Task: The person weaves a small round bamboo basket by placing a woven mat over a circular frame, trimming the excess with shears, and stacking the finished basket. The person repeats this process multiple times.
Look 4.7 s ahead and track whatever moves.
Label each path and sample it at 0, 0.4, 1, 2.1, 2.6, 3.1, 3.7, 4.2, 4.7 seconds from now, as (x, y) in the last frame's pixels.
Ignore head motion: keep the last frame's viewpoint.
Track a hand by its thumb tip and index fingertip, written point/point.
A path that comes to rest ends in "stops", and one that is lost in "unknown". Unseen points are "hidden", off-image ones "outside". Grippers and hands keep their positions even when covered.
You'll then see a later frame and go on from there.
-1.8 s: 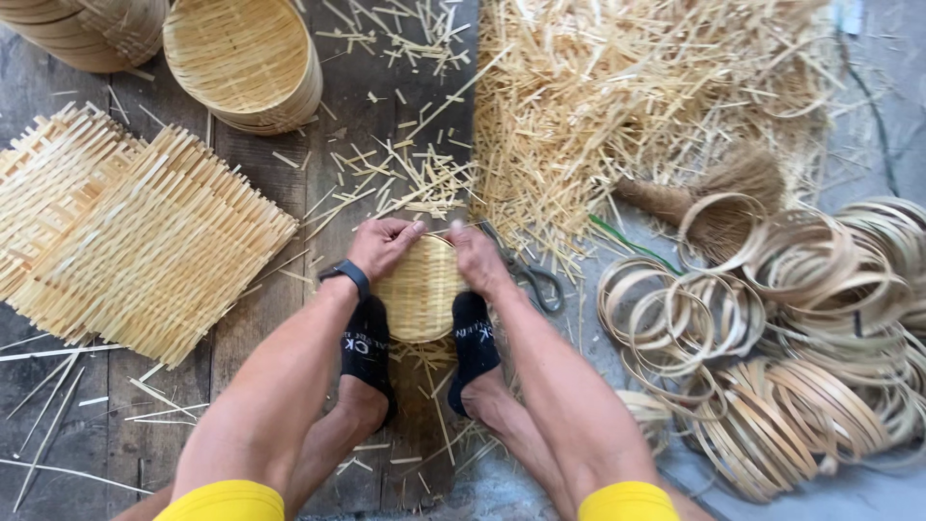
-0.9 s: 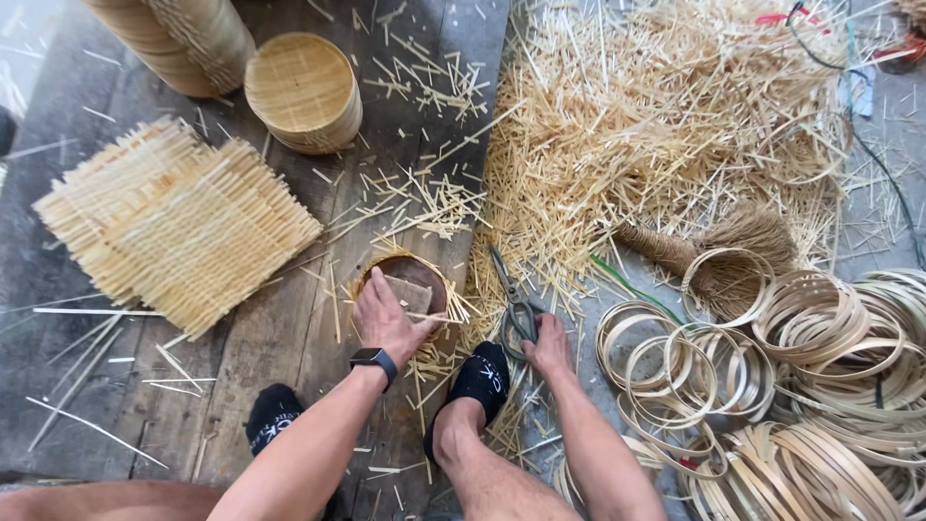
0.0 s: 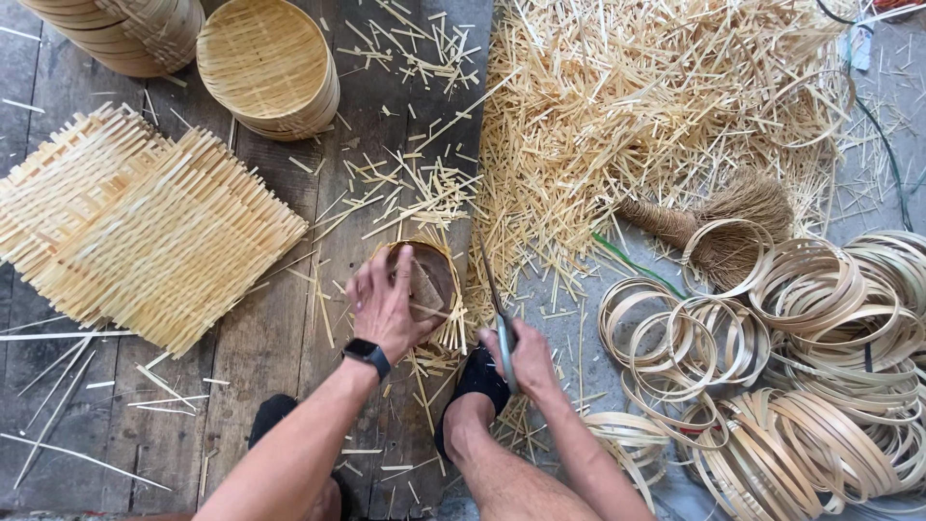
large metal shears: (501, 321) (494, 297) (493, 286) (490, 291) (486, 291) (491, 294) (477, 286) stops
round wooden mold with block handle: (417, 287) (421, 290) (425, 296) (419, 304) (418, 302) (418, 305) (417, 303) (416, 312) (419, 318)
small round bamboo basket: (412, 289) (415, 291) (420, 294) (413, 303) (410, 302) (412, 303) (412, 304) (411, 311) (414, 318)
left hand: (437, 324)/(403, 243) (442, 323)/(405, 259) (427, 339)/(430, 263) (416, 337)/(433, 278) (442, 338)/(406, 262) (422, 346)/(419, 271) (426, 338)/(404, 267) (406, 347)/(441, 285) (403, 355)/(449, 307)
right hand: (484, 333)/(502, 342) (518, 311)/(527, 310) (506, 308)/(525, 300) (511, 301)/(520, 296) (513, 301)/(521, 299) (506, 305)/(522, 296) (499, 302)/(510, 295) stops

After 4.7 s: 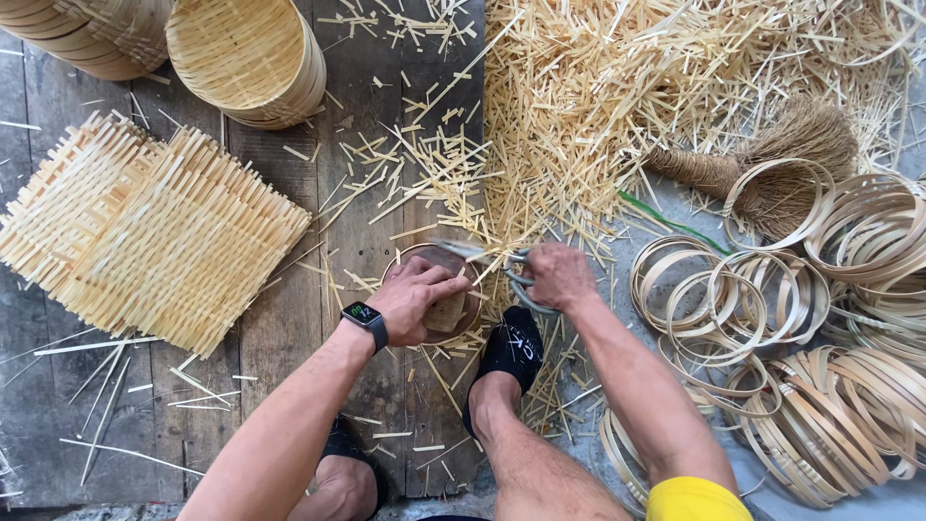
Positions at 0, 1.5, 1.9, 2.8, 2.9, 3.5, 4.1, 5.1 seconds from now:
large metal shears: (499, 259) (573, 229) stops
round wooden mold with block handle: (438, 294) (434, 296) (434, 287) (460, 265) (461, 270) (461, 285) (490, 314) (473, 315)
small round bamboo basket: (433, 294) (430, 294) (432, 290) (439, 250) (441, 254) (428, 265) (391, 270) (216, 28)
left hand: (426, 333)/(468, 280) (390, 278)/(384, 271) (390, 277)/(387, 276) (419, 265)/(420, 237) (418, 257)/(427, 237) (403, 242)/(415, 245) (457, 270)/(415, 234) (225, 93)/(237, 80)
right hand: (526, 273)/(537, 265) (476, 296)/(475, 292) (481, 292)/(477, 285) (447, 292)/(481, 244) (451, 286)/(473, 254) (476, 293)/(475, 275) (523, 327)/(498, 299) (505, 325)/(488, 293)

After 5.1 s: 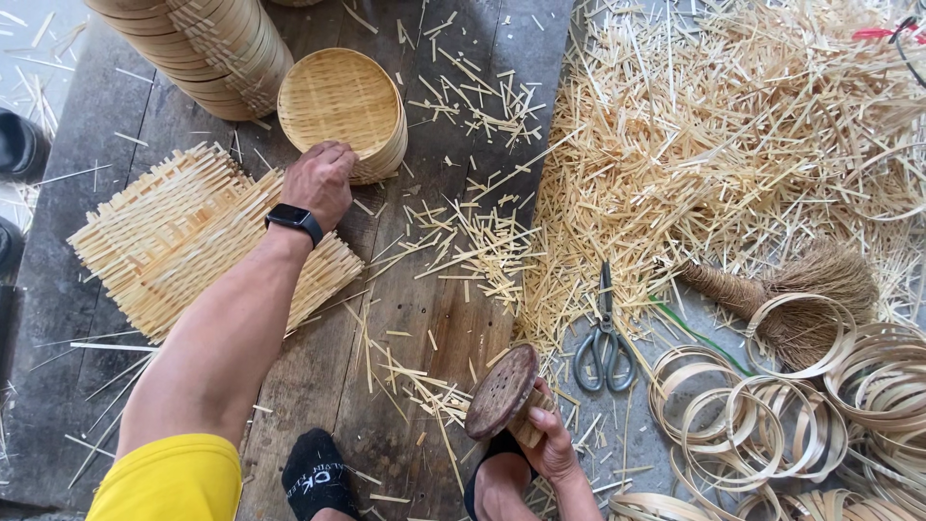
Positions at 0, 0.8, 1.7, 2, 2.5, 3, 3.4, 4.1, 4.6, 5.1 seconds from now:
round wooden mold with block handle: (506, 395) (485, 351) (446, 343) hidden hidden hidden hidden hidden hidden hidden
woven bamboo mat: (260, 263) (260, 263) (248, 277) (459, 355) (463, 350) (471, 335) stops
thin bamboo hoop: hidden hidden hidden hidden hidden (751, 415) (761, 349) outside outside (465, 469)
left hand: (341, 161)/(353, 153) (438, 328)/(438, 313) (289, 312)/(293, 279) (456, 434)/(485, 403) (414, 347)/(387, 324) (383, 314)/(347, 288) (553, 375)/(557, 349) (531, 485)/outside (444, 423)/(463, 512) (401, 354)/(396, 391)
right hand: (537, 412)/(523, 376) (544, 348)/(513, 333) (521, 355)/(505, 349) (504, 364)/(509, 352) (507, 360)/(514, 351) (724, 411)/(752, 409) (712, 407)/(715, 402) outside (450, 518)/(485, 483) (608, 433)/(560, 449)

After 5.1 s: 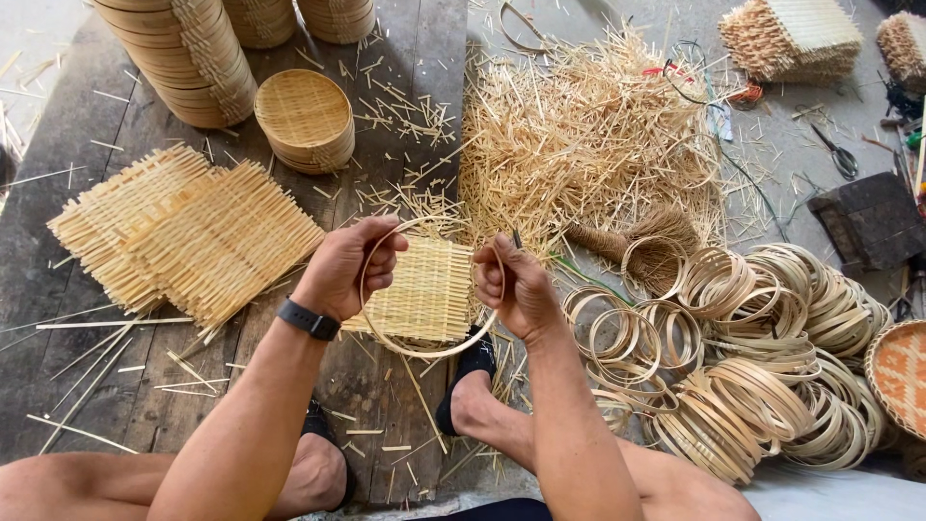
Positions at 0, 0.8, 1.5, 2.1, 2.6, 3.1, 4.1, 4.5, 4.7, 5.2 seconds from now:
large metal shears: (518, 243) (518, 243) (518, 243) (518, 243) (518, 243) (518, 243) (518, 243) (518, 243) (518, 243) (527, 301)
woven bamboo mat: (415, 288) (415, 288) (415, 288) (415, 288) (415, 288) (416, 269) (415, 290) (436, 272) (425, 313) (416, 309)
thin bamboo hoop: (430, 287) (412, 272) (412, 290) (411, 291) (410, 290) (417, 276) (415, 291) hidden hidden hidden
left hand: (382, 218)/(383, 236) (359, 229)/(363, 227) (371, 281)/(367, 276) (370, 284)/(364, 278) (370, 283)/(364, 276) (416, 240)/(416, 234) (413, 242)/(410, 257) (427, 289)/(423, 274) (410, 342)/(422, 335) (434, 333)/(405, 278)
right hand: (505, 238)/(483, 263) (467, 262)/(468, 258) (453, 287)/(456, 280) (454, 284)/(457, 278) (451, 287)/(453, 281) (398, 322)/(398, 263) (426, 247)/(424, 262) (553, 263)/(565, 273) (541, 320)/(544, 321) (519, 338)/(530, 328)

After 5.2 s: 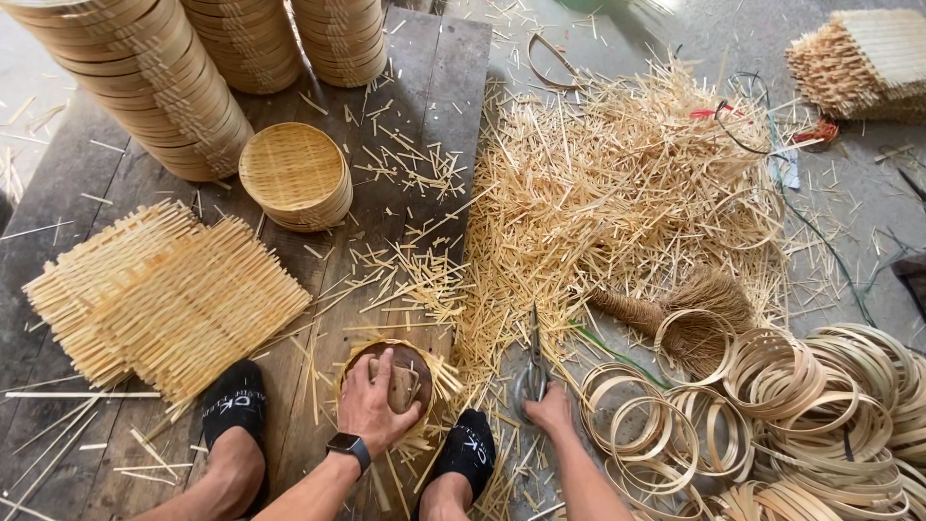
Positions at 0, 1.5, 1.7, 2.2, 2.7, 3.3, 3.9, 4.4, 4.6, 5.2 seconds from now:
large metal shears: (534, 365) (470, 361) (475, 367) (476, 365) (468, 357) (462, 364) (472, 363) (463, 359) (468, 362) (464, 356)
round wooden mold with block handle: (396, 381) (406, 360) (404, 361) (405, 363) (406, 368) (401, 373) (395, 365) (402, 370) (396, 368) (397, 363)
woven bamboo mat: (395, 382) (403, 364) (400, 367) (402, 369) (402, 374) (397, 377) (391, 369) stops
left hand: (416, 408)/(386, 344) (430, 397)/(393, 333) (418, 400)/(393, 332) (405, 408)/(409, 341) (397, 412)/(426, 358) (408, 416)/(405, 349) (412, 397)/(375, 336) (400, 408)/(402, 341) (385, 407)/(408, 348) (412, 411)/(426, 364)
right hand: (525, 401)/(539, 388) (483, 379)/(501, 370) (501, 375)/(506, 371) (498, 375)/(509, 374) (484, 380)/(500, 362) (485, 373)/(497, 365) (489, 379)/(503, 370) (476, 382)/(494, 367) (490, 375)/(497, 367) (485, 380)/(500, 366)

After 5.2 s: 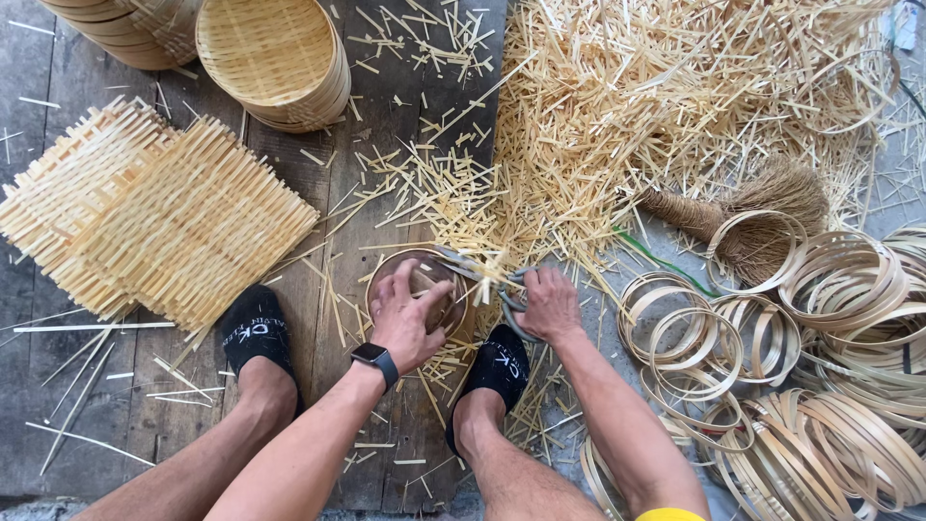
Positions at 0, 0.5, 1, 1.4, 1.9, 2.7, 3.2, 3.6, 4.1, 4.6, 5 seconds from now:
large metal shears: (495, 278) (503, 282) (562, 259) (577, 258) stops
round wooden mold with block handle: (421, 294) (422, 305) (428, 307) (452, 307) (452, 307) (459, 289) (454, 284) (506, 292) (514, 320) (485, 324) (485, 318)
woven bamboo mat: (418, 294) (419, 305) (423, 306) (433, 309) (437, 292) (441, 287) (439, 281) (455, 273) (400, 288) (399, 267) (282, 31)
left hand: (439, 337)/(452, 288) (424, 353)/(453, 321) (442, 297)/(417, 242) (443, 258)/(436, 255) (399, 266)/(390, 263) (415, 306)/(419, 306) (423, 311)/(421, 304) (449, 297)/(433, 273) (366, 242)/(367, 265) (405, 321)/(425, 296) (289, 105)/(307, 94)
right hand: (516, 299)/(532, 285) (517, 299)/(535, 286) (546, 299)/(591, 276) (471, 293)/(475, 289) (484, 295)/(489, 292) (482, 300)/(485, 306) (473, 304)/(479, 307) (469, 299)/(491, 267) (514, 331)/(495, 322) (501, 337)/(490, 309) (517, 329)/(495, 319)

